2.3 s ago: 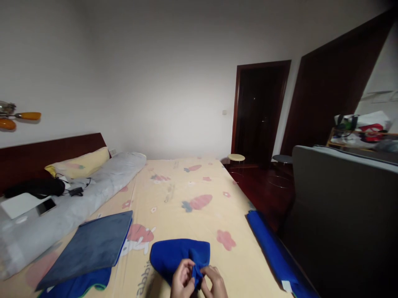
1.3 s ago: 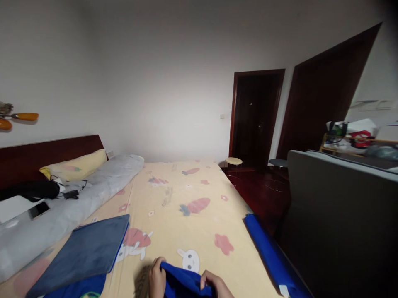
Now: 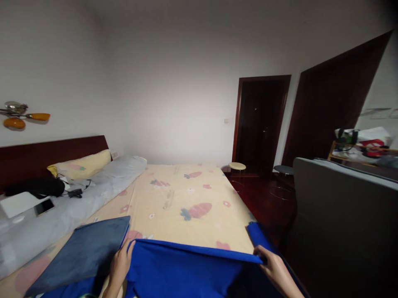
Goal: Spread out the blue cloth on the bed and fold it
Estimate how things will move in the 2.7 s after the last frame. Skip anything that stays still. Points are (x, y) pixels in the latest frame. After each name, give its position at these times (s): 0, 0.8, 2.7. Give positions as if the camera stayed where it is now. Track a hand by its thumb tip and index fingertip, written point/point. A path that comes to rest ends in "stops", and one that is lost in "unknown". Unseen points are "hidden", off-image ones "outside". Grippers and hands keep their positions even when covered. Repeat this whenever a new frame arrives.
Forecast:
blue cloth: (192, 271) (190, 284) (192, 267)
left hand: (135, 241)/(136, 239) (120, 278)/(117, 278) outside/(106, 297)
right hand: (259, 262)/(254, 257) (269, 283)/(266, 282) outside

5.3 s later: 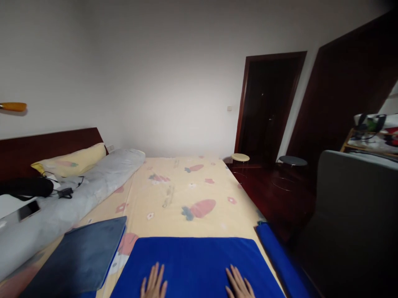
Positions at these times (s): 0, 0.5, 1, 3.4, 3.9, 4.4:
blue cloth: (196, 269) (196, 269) (196, 269) (199, 253) (199, 240) (187, 256)

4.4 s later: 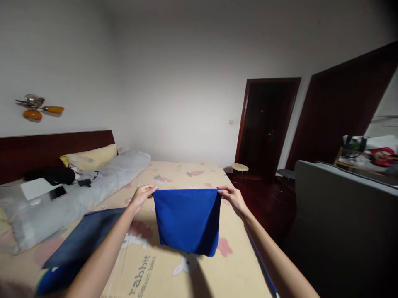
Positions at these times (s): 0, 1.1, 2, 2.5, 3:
blue cloth: (187, 220) (187, 229) stops
left hand: (158, 188)/(157, 190) (161, 204)/(159, 204) (160, 206)/(157, 206) (157, 205)/(157, 205) (158, 202)/(158, 204)
right hand: (218, 190)/(217, 189) (216, 202)/(217, 207) (215, 204)/(215, 204) (216, 202)/(218, 203) (215, 202)/(214, 205)

